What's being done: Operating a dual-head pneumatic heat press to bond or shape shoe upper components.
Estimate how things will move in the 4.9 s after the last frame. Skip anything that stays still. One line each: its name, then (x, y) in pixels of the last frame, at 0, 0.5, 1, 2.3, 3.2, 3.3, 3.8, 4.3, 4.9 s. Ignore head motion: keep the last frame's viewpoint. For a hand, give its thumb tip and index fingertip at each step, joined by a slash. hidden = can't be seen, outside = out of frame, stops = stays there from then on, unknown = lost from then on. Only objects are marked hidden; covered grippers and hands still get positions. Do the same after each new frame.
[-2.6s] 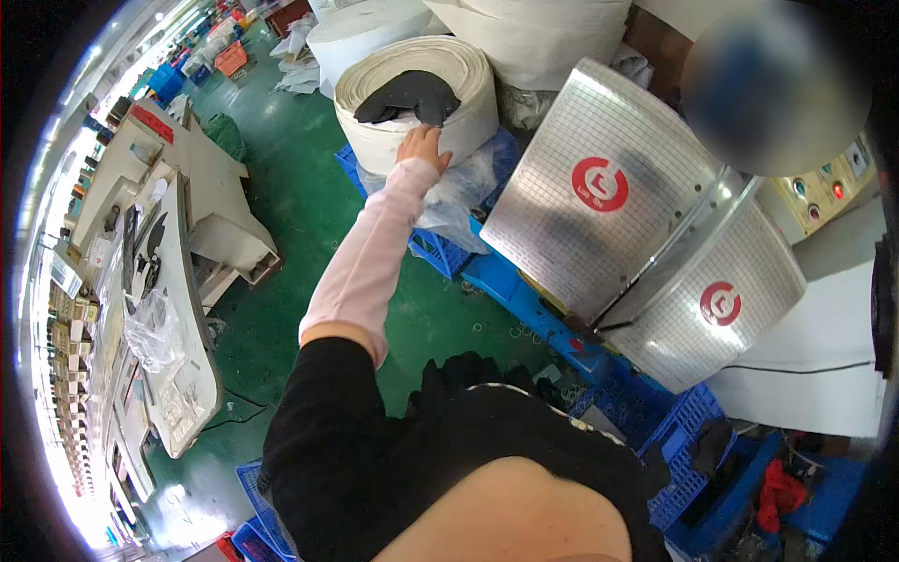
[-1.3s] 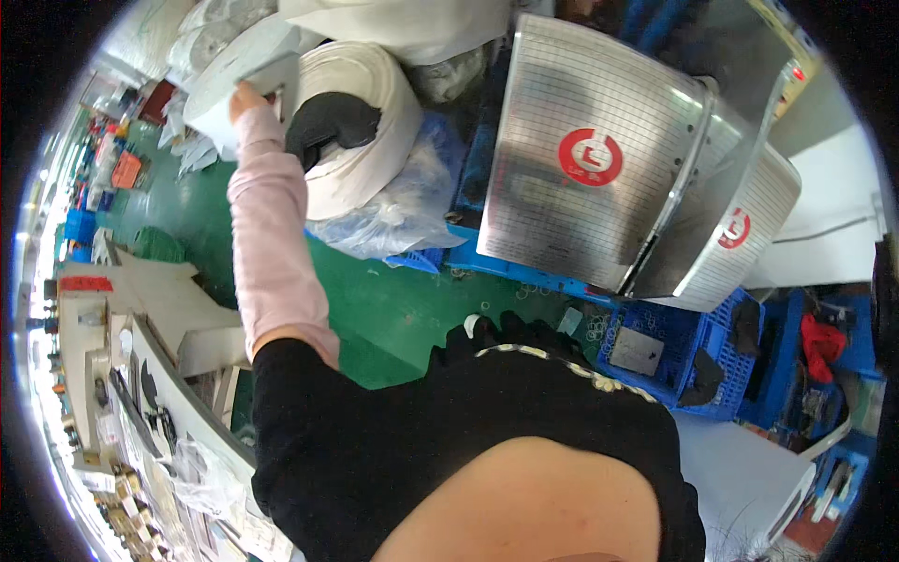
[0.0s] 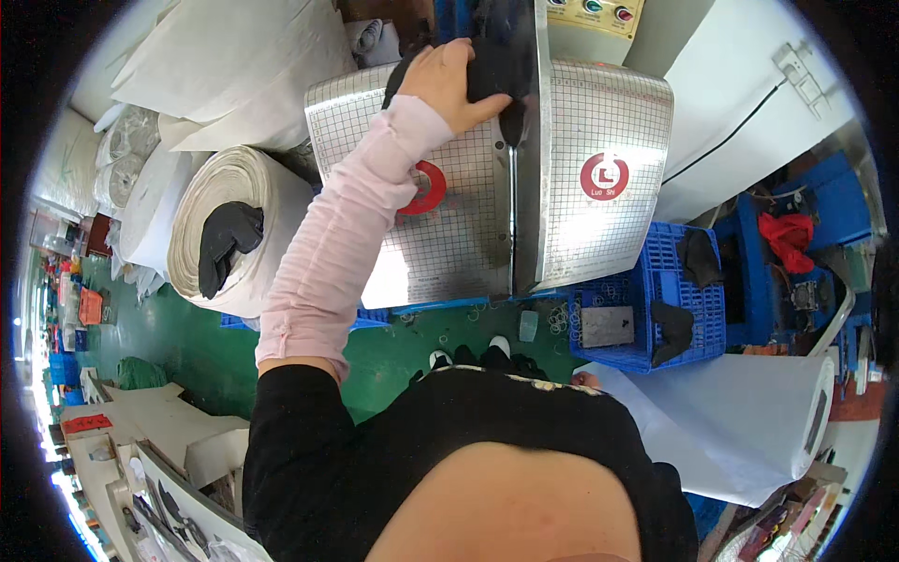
left hand: (493, 97)/(465, 54) (478, 107)/(475, 58) (471, 114)/(474, 81) (433, 83)/(446, 51) (460, 103)/(465, 72) (457, 101)/(462, 68) unknown
right hand: (570, 385)/(572, 387) (545, 130)/(532, 94) (560, 112)/(556, 79) (580, 98)/(570, 73) (578, 107)/(568, 83) (576, 102)/(565, 78) (575, 102)/(564, 79) (571, 103)/(561, 80) (571, 108)/(561, 84)

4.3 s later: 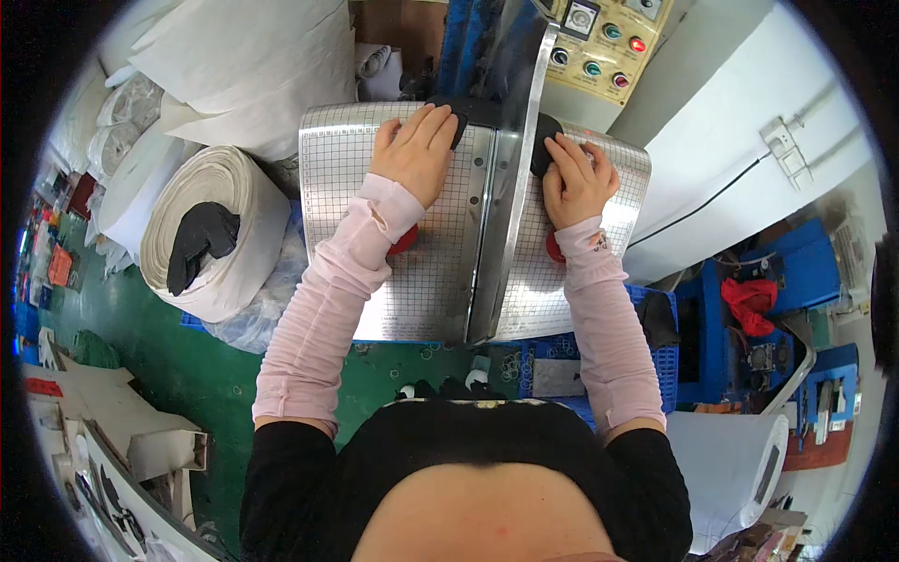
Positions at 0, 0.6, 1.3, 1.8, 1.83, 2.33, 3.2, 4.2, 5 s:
black shoe upper piece: (485, 114) (481, 116) (464, 123) hidden hidden hidden hidden hidden hidden
right hand: (555, 165)/(551, 142) (554, 171)/(550, 147) (594, 195)/(596, 167) (611, 248)/(612, 229) (609, 250)/(610, 231) (611, 269)/(613, 252) (594, 219)/(597, 197) (565, 134)/(555, 128) (568, 139)/(557, 134)

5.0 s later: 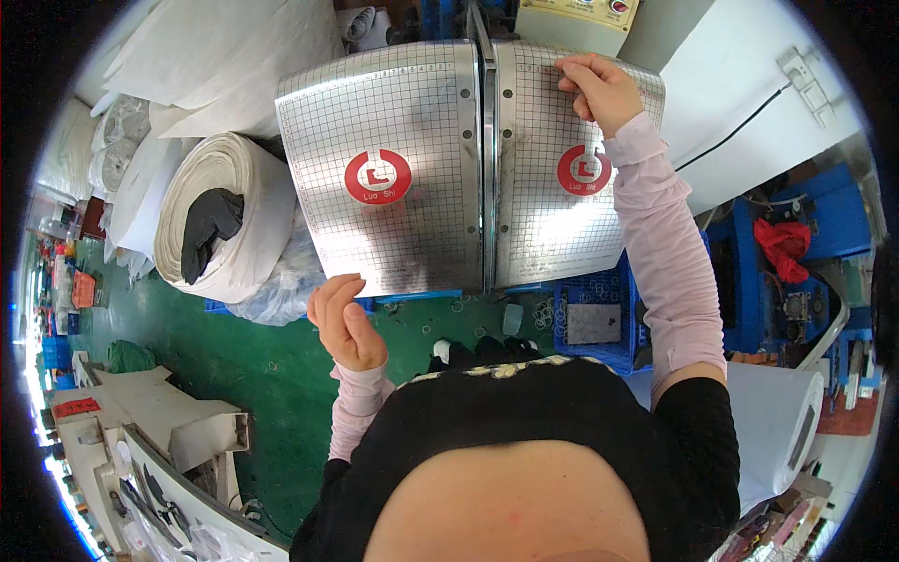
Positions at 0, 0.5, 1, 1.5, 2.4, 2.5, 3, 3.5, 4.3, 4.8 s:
black shoe upper piece: hidden hidden hidden (519, 54) (701, 238) (680, 258) (668, 320) (675, 338) (689, 321) (689, 309)
left hand: (352, 303)/(359, 280) (337, 301)/(312, 272) (337, 298)/(311, 271) (335, 300)/(316, 272) (621, 295)/(606, 276) (634, 301)/(634, 306) (639, 322)/(651, 307) (663, 331)/(669, 318) (680, 314)/(678, 301) (678, 311)/(681, 291)
right hand: (567, 64)/(555, 61) (561, 62)/(551, 59) (561, 48)/(550, 48) (527, 41)/(529, 45) (765, 245)/(766, 231) (756, 273)/(761, 262) (705, 366)/(683, 347) (682, 352)/(673, 336) (688, 358)/(691, 326) (690, 350)/(700, 311)

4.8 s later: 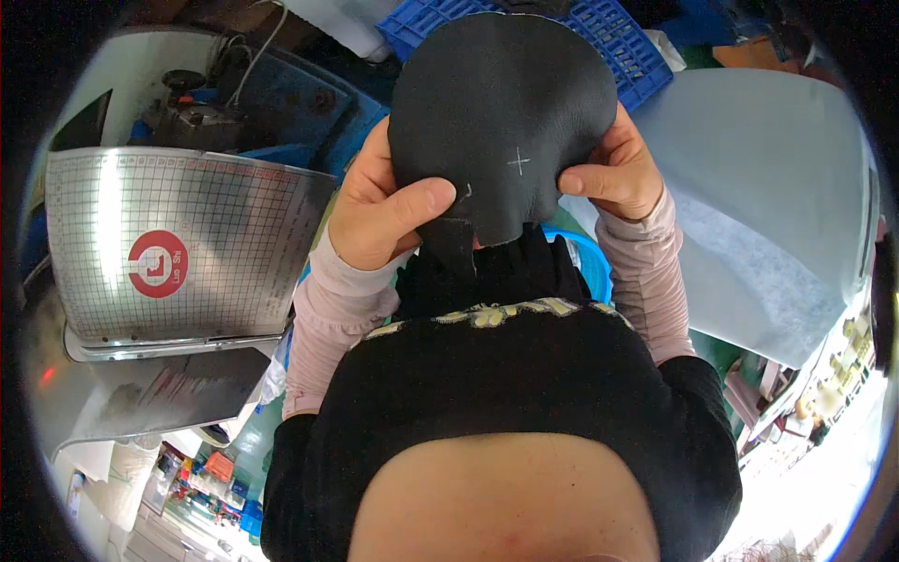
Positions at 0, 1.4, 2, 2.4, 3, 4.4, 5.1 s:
black shoe upper piece: (501, 124) (382, 206) (586, 90) (572, 99) (535, 83) (553, 113) (553, 113)
black shoe upper piece: (196, 415) (196, 415) hidden hidden hidden (193, 395) (119, 412)
left hand: (442, 194)/(450, 116) (367, 184)/(362, 121) (561, 77)/(558, 47) (521, 101)/(524, 78) (495, 243)/(504, 225) (206, 402)/(202, 406) (117, 357)/(108, 352)
right hand: (566, 186)/(544, 91) (481, 186)/(456, 118) (597, 116)/(603, 112) (573, 132)/(600, 127) (554, 121)/(551, 100) (462, 189)/(456, 188) (457, 196)/(453, 193)

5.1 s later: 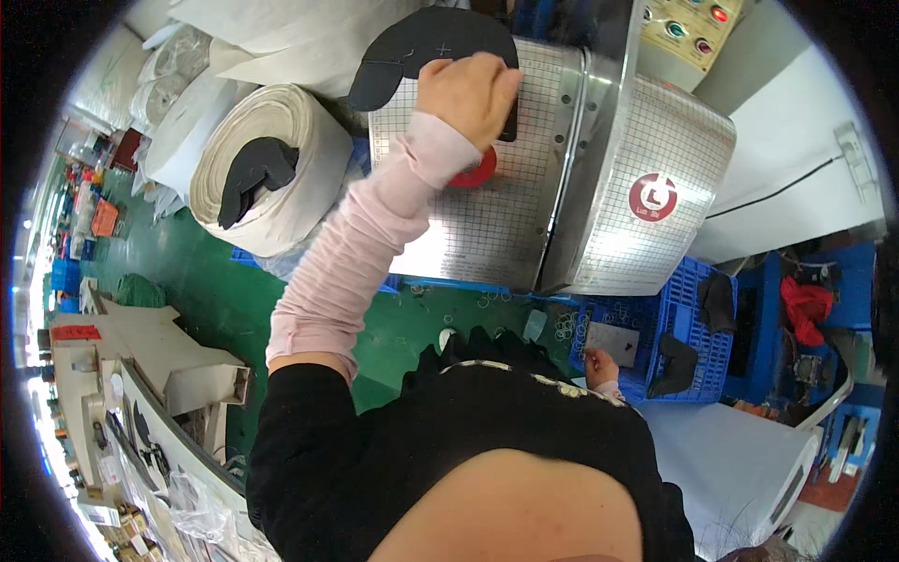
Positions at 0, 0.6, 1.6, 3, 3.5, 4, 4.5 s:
black shoe upper piece: (428, 45) (515, 58) (574, 64) hidden (565, 59) stops
left hand: (517, 81)/(503, 61) (525, 65)/(520, 29) (535, 65)/(545, 41) (536, 66)/(553, 42) (515, 80)/(534, 57) stops
right hand: (586, 355)/(585, 351) (583, 357)/(582, 353) (629, 161)/(629, 133) (663, 106)/(654, 79) (642, 116)/(632, 89) stops

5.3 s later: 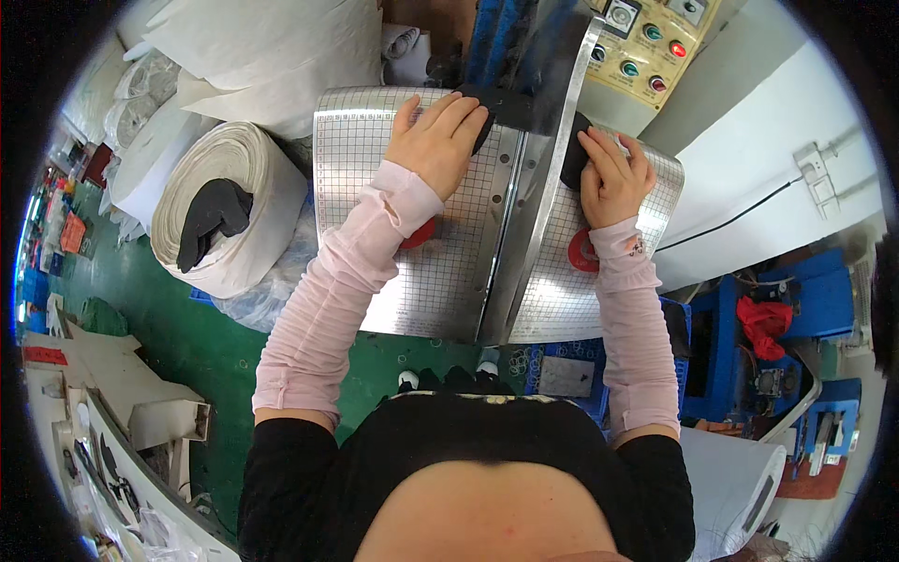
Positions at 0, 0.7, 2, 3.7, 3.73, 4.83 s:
left hand: (464, 137)/(483, 109) (414, 231)/(417, 194) (403, 326)/(414, 313) (392, 353)/(399, 347) (392, 353)/(399, 348) (400, 356)/(405, 350)
right hand: (594, 163)/(583, 135) (633, 209)/(634, 187) (585, 203)/(586, 184) (577, 188)/(568, 179) stops

